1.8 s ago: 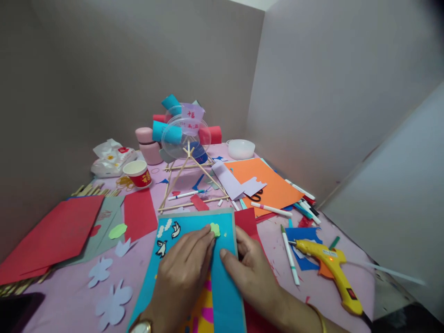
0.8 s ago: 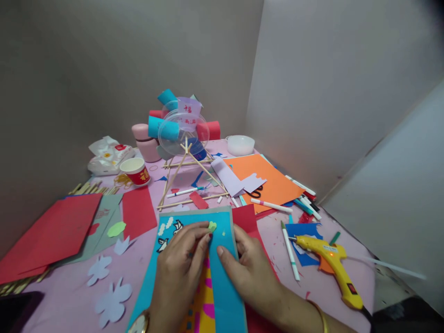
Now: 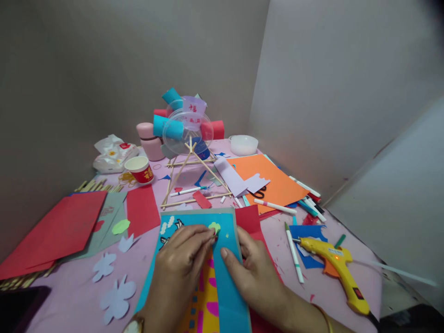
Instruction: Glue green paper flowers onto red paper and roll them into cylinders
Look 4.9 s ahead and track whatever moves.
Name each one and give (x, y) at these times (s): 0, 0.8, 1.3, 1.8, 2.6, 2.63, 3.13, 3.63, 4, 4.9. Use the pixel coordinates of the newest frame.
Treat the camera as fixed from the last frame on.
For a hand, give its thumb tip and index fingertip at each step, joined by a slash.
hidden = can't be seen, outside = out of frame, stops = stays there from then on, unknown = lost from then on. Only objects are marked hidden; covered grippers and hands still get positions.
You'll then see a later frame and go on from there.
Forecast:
blue card with yellow paper building: (198, 291) (198, 291) (196, 293) (193, 295) (191, 294) (191, 294) (190, 299) (190, 299) (190, 299) (172, 304)
green paper flower: (214, 228) (214, 226) (214, 227) (212, 229) (200, 226) (199, 226) (211, 236) (218, 235) (212, 246) (101, 233)
left hand: (210, 239)/(216, 236) (211, 234)/(214, 234) (209, 234)/(214, 233) (207, 236)/(211, 238) (203, 232)/(203, 235) (202, 230)/(202, 234) (218, 238)/(218, 246) (215, 233)/(217, 244) (208, 232)/(212, 228) (106, 225)/(107, 218)
right hand: (221, 251)/(213, 231) (222, 252)/(213, 232) (222, 251)/(212, 231) (219, 253)/(210, 235) (219, 253)/(212, 239) (220, 252)/(213, 239) (220, 243)/(219, 245) (225, 237)/(224, 245) (232, 251)/(216, 248) (227, 253)/(218, 247)

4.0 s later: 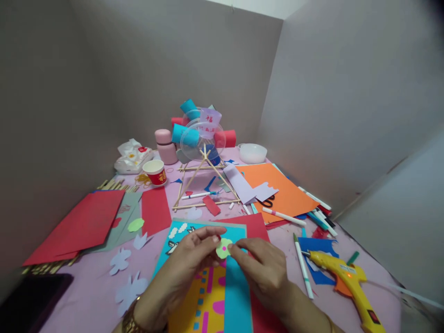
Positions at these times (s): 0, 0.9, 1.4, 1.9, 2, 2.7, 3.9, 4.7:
blue card with yellow paper building: (201, 298) (184, 301) (187, 300) (191, 302) (193, 300) (192, 301) (183, 309) (220, 245)
green paper flower: (224, 248) (130, 226) hidden hidden hidden hidden hidden (152, 229)
green paper flower: hidden hidden hidden hidden hidden outside outside (176, 269)
green paper flower: hidden hidden hidden hidden hidden outside outside (165, 261)
left hand: (221, 234)/(223, 231) (127, 221)/(127, 214) (144, 223)/(153, 214) (160, 224)/(167, 217) (161, 223)/(167, 218) (154, 222)/(162, 216) (167, 224)/(163, 224) (174, 239)/(181, 224)
right hand: (243, 255)/(227, 251) (237, 258)/(228, 251) (234, 255)/(227, 250) (241, 238)/(239, 231) (242, 239)/(241, 232) (242, 242)/(242, 233) (240, 232)/(246, 215) (250, 227)/(251, 212)

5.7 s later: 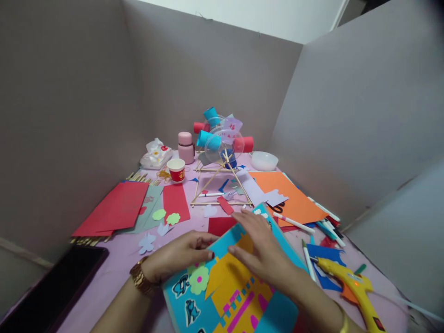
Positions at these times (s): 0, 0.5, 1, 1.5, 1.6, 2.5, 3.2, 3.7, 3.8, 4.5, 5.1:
blue card with yellow paper building: (234, 289) (231, 272) (224, 280) (223, 285) (223, 285) (223, 285) (225, 290) (222, 281) (225, 279) (231, 269) (231, 269)
green paper flower: (199, 281) (188, 265) hidden hidden hidden (177, 272) (195, 267) (198, 261) (199, 258) (208, 242) (208, 245)
green paper flower: (194, 270) hidden hidden hidden hidden hidden (197, 251) (201, 245) (204, 243) (208, 235) (208, 235)
left hand: (224, 258)/(235, 249) (209, 243)/(219, 240) (221, 235)/(224, 218) (229, 240)/(233, 232) (227, 241)/(232, 231) (203, 243)/(213, 243) (190, 239)/(196, 231) (201, 233)/(202, 227) (200, 228)/(202, 224) (204, 234)/(205, 233) (206, 233)/(206, 241)
right hand: (234, 245)/(232, 217) (247, 220)/(254, 197) (253, 236)/(248, 229) (255, 255)/(238, 233) (254, 254)/(237, 233) (232, 243)/(230, 213) (212, 257)/(216, 256) (211, 249)/(212, 251) (213, 246)/(214, 248) (219, 232)/(219, 236) (218, 230)/(222, 235)

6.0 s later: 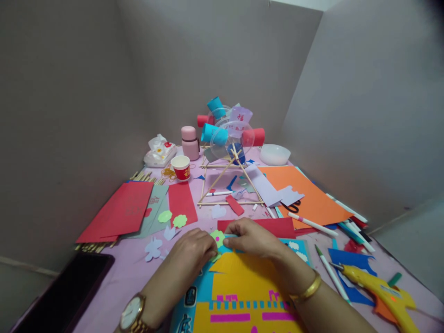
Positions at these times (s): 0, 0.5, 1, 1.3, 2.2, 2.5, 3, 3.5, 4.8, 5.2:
left hand: (214, 248)/(213, 260) (210, 251)/(213, 258) (209, 250)/(213, 262) (206, 253)/(216, 263) (208, 255)/(217, 259) (210, 252)/(215, 263) (208, 257)/(218, 261) (207, 253)/(212, 262) (181, 213)/(179, 212) (183, 205)/(181, 199)

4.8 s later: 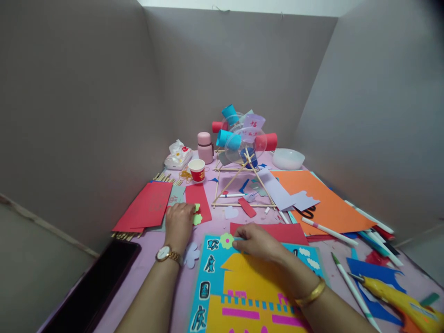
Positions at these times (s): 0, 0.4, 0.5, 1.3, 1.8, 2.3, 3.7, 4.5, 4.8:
blue card with yellow paper building: (258, 296) (256, 293) (256, 292) (255, 289) (255, 289) (257, 287) (257, 284) stops
green paper flower: (227, 241) (227, 241) (227, 241) (230, 241) (233, 238) (234, 237) stops
left hand: (197, 211)/(195, 210) (199, 204)/(197, 198) (199, 204)/(196, 198) (228, 240)/(232, 238) (230, 239)/(233, 240) (228, 238)/(232, 240) (226, 233)/(225, 244) (228, 234)/(230, 239) (228, 234)/(229, 240)
right hand: (236, 246)/(243, 248) (236, 246)/(243, 247) (236, 246)/(243, 247) (240, 244)/(243, 247) (242, 242)/(246, 245) (241, 240)/(244, 244) (239, 235)/(238, 242) stops

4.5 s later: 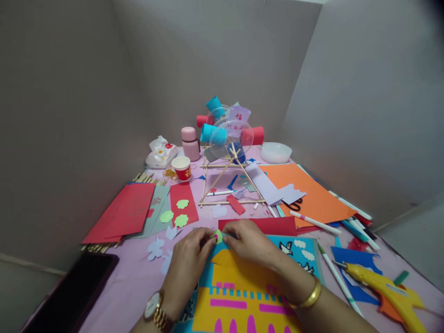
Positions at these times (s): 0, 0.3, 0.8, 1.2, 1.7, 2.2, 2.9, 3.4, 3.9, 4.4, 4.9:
green paper flower: (218, 237) (218, 238) (218, 238) (219, 236) (219, 236) (218, 239) (192, 217) (182, 206) (175, 198) (174, 198) hidden
left hand: (215, 237)/(217, 242) (215, 237)/(216, 243) (214, 237)/(214, 245) (214, 238)/(215, 242) (216, 239)/(219, 240) (214, 240)/(214, 247) (191, 217)/(192, 220) (181, 195)/(179, 188) (177, 199)/(176, 193) (176, 197)/(175, 192) (186, 202)/(185, 197)

